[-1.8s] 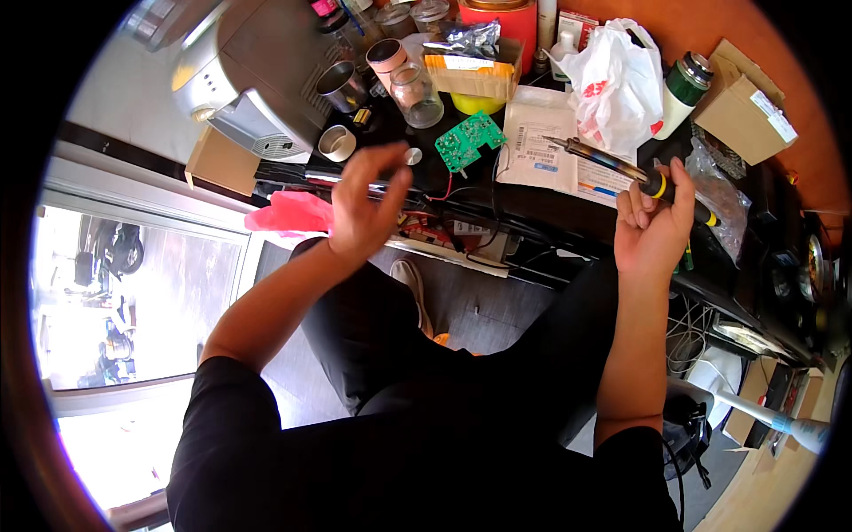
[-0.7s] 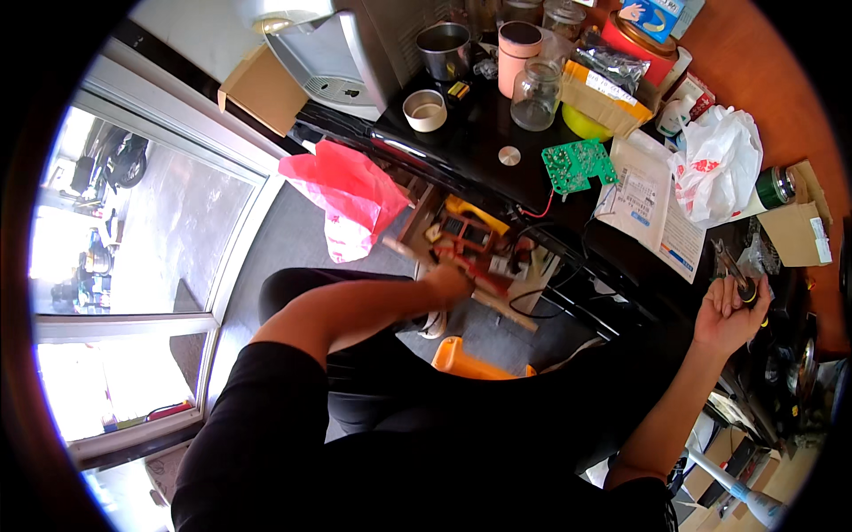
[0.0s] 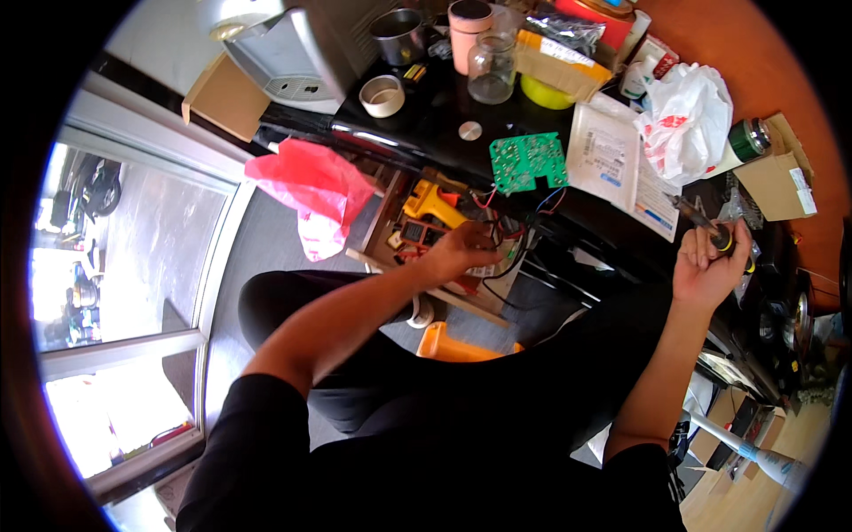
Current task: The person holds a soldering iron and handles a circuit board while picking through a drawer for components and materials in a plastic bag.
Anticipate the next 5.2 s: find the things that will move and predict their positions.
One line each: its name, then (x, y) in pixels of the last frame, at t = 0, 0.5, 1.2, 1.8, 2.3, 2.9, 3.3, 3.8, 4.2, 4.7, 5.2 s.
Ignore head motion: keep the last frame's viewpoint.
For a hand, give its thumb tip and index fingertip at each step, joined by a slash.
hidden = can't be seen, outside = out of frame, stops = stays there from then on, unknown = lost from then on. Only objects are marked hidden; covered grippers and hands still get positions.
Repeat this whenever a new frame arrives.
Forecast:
black and yellow soldering iron: (714, 233) (721, 241) (720, 232) (723, 234) (727, 211) (723, 217) (719, 223) (723, 228) (725, 228) (727, 218) (737, 218)
green circuit board with wires: (527, 161) (535, 142) (543, 137) (543, 147) (571, 146) (558, 157) stops
pink plastic bag: (313, 190) (313, 190) (313, 190) (313, 190) (313, 190) (313, 190) (313, 190) (313, 190) (313, 211) (294, 275) (302, 290)
left hand: (495, 259)/(487, 229) (558, 209)/(550, 193) (617, 196)/(602, 168) (608, 204)/(611, 191) (619, 206)/(619, 197) (604, 227)/(603, 225) (604, 250)/(597, 249) (463, 254)/(462, 240) (300, 251)/(298, 248) (298, 309)/(299, 302) (293, 336)/(291, 332)

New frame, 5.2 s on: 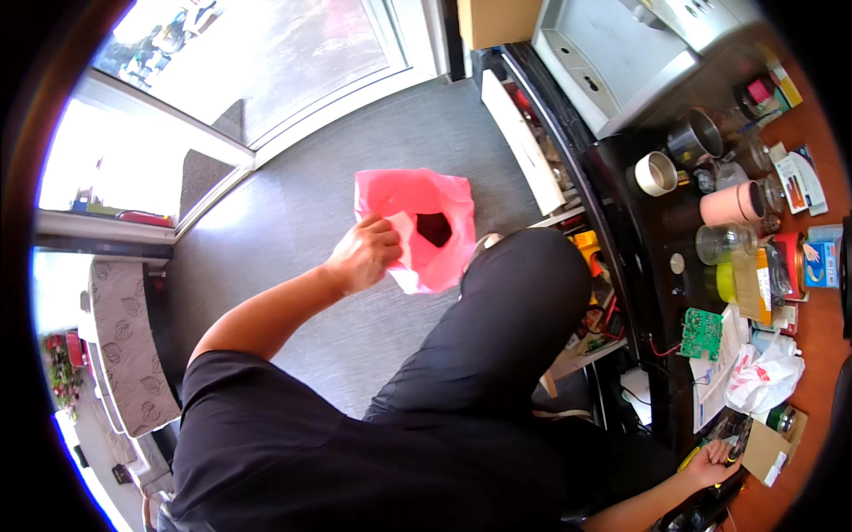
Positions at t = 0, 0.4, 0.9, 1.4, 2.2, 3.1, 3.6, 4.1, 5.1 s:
black and yellow soldering iron: (736, 450) (734, 451) (726, 456) (723, 456) (725, 448) (736, 450) (723, 476) (720, 476) (717, 483)
pink plastic bag: (419, 229) (370, 205) (385, 238) (395, 255) (398, 272) stops
white drawer of medicines: (527, 141) (527, 141) (527, 141) (527, 141) (527, 141) (488, 152) stops
clear bag of cotton swabs: hidden hidden hidden hidden hidden (461, 165) (437, 146) (488, 136) (488, 136)
silver blister pack: hidden hidden hidden hidden hidden (519, 192) (519, 192) (519, 192) (527, 175)
left hand: (383, 267)/(385, 262) (312, 183)/(313, 187) (384, 272)/(397, 275) (424, 289)/(434, 280) (528, 170)/(536, 167) (446, 208)/(444, 206) (470, 177)/(478, 160) (521, 201)/(507, 174) (522, 187)/(514, 174)
right hand: (742, 453)/(729, 458) (741, 457)/(725, 461) (736, 464)/(729, 463) (733, 466)/(727, 462) (735, 461)/(731, 454) (740, 457)/(725, 465) (722, 481)/(707, 489) (722, 477)/(704, 488) (717, 483)/(701, 493)

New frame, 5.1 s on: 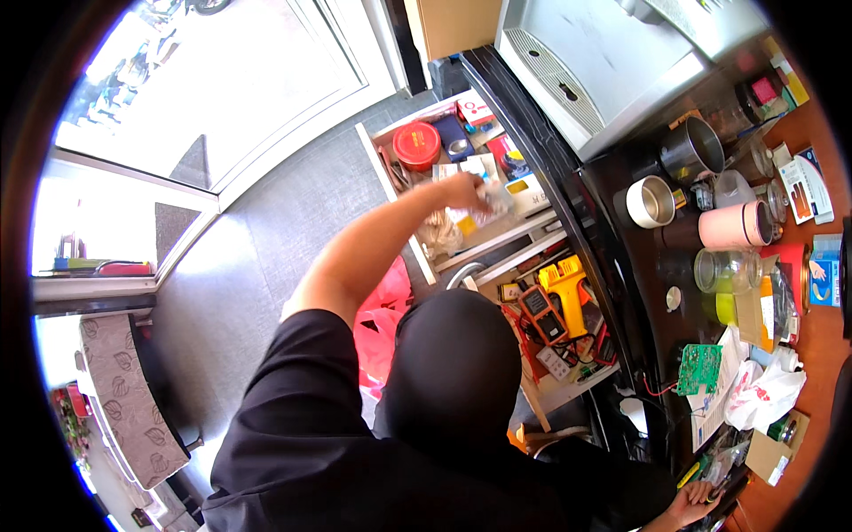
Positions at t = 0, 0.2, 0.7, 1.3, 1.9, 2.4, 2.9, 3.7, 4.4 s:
silver blister pack: (495, 199) (492, 216) (494, 213) (489, 219) stops
left hand: (491, 213)/(481, 196) (492, 229)/(481, 216) (501, 220)/(483, 198) (438, 155)/(415, 128) (415, 140)/(387, 118) (420, 133)/(392, 111) (467, 150)/(467, 129) (484, 187)/(484, 167) (528, 293)/(549, 274)
right hand: (722, 488)/(706, 499) (725, 486)/(725, 476) (727, 482)/(723, 482) (726, 484)/(715, 492) (728, 480)/(714, 491) (725, 480)/(709, 492) (727, 483)/(726, 476) (726, 481)/(710, 492) (723, 488)/(710, 493)

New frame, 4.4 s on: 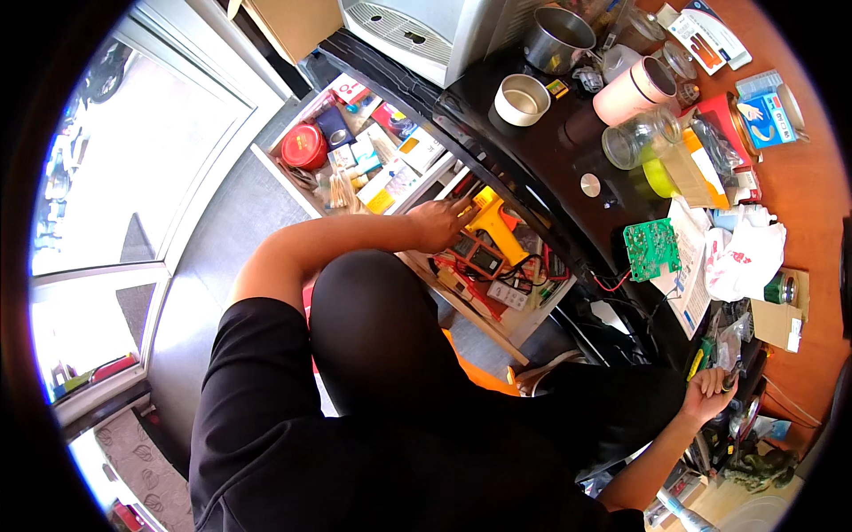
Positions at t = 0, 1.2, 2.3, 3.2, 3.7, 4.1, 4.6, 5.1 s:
black and yellow soldering iron: (731, 378) (736, 369) (733, 395) (724, 409) (723, 411) (723, 408) (724, 404) (725, 396)
yellow gun-shaped tool: (493, 221) (495, 238) (480, 228) stops
left hand: (458, 236)/(473, 213) (488, 243)/(498, 226) (396, 286)/(404, 261) (391, 303)/(395, 281) (406, 337)/(414, 317) (421, 340)/(428, 321) (458, 330)/(452, 318) (531, 297)/(546, 268)
right hand: (737, 374)/(726, 383) (740, 371)/(733, 374) (738, 398)/(725, 403) (731, 411)/(714, 421) (729, 411)/(714, 419) (731, 410)/(716, 417) (731, 407)/(719, 411) (735, 398)/(718, 409)

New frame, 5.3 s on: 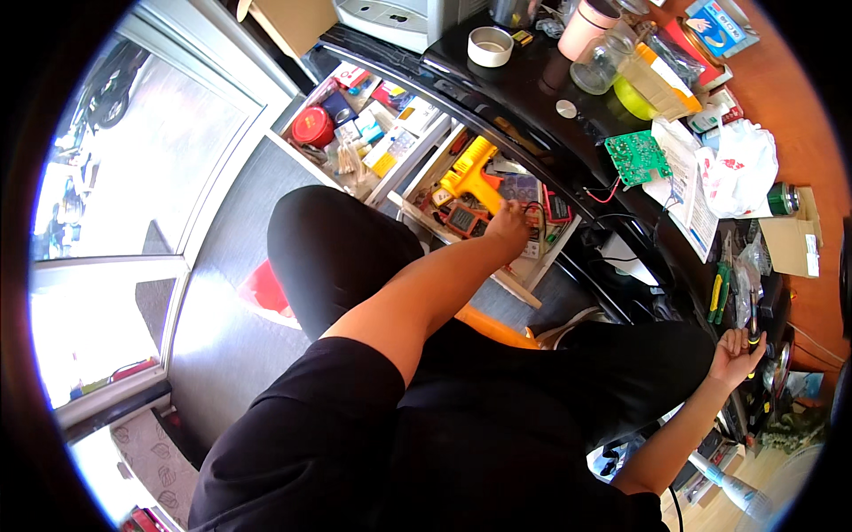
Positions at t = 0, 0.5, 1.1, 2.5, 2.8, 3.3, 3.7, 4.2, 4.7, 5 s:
red multimeter: (556, 205) (556, 205) (556, 205) (539, 197) (555, 205) (553, 204) hidden hidden hidden hidden
left hand: (514, 242)/(520, 228) (512, 242)/(508, 230) (548, 245)/(562, 231) (529, 225)/(532, 210) (534, 230)/(546, 208) (544, 232)/(564, 217) (517, 192)/(515, 185) (446, 294)/(447, 288) (458, 282)/(459, 272) (463, 282)/(469, 272)

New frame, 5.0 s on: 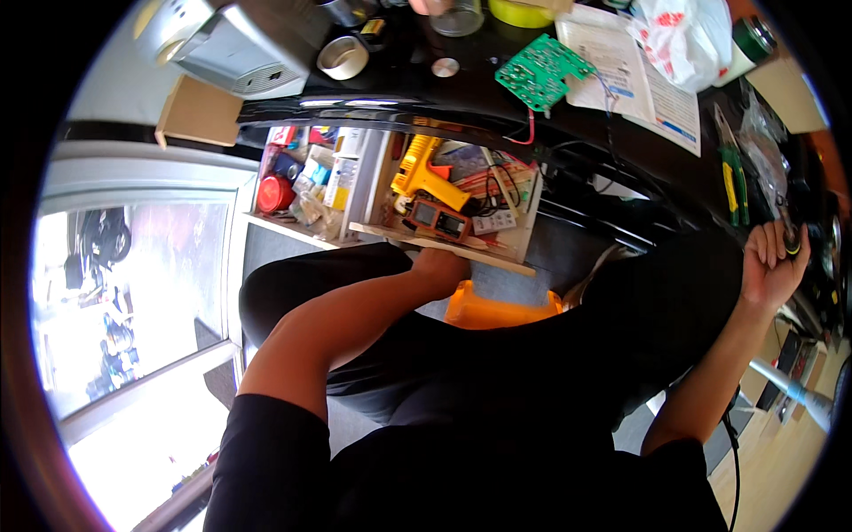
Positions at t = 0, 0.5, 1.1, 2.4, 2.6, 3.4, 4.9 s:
black and yellow soldering iron: (788, 233) (783, 218) (766, 209) (775, 232) (778, 236) (787, 238) (782, 222)
wooden drawer of tools: (457, 202) (454, 204) (453, 184) (460, 166) stops
pink plastic bag: (268, 351) (268, 351) (268, 351) (268, 351) (268, 351) (268, 351) (307, 349)
white drawer of medicines: (306, 184) (306, 184) (306, 184) (303, 176) (309, 174) (306, 174) (316, 142)
left hand: (456, 275)/(461, 262) (459, 267)/(460, 255) (462, 225)/(461, 223) (294, 226)/(280, 245) (314, 212)/(317, 228) (298, 195)/(309, 210) (291, 317)/(295, 307)
right hand: (802, 228)/(791, 246) (800, 216)/(787, 227) (793, 215)/(781, 216) (799, 240)/(790, 239) (802, 248)/(791, 248) (812, 236)/(794, 256) (798, 228)/(791, 220)

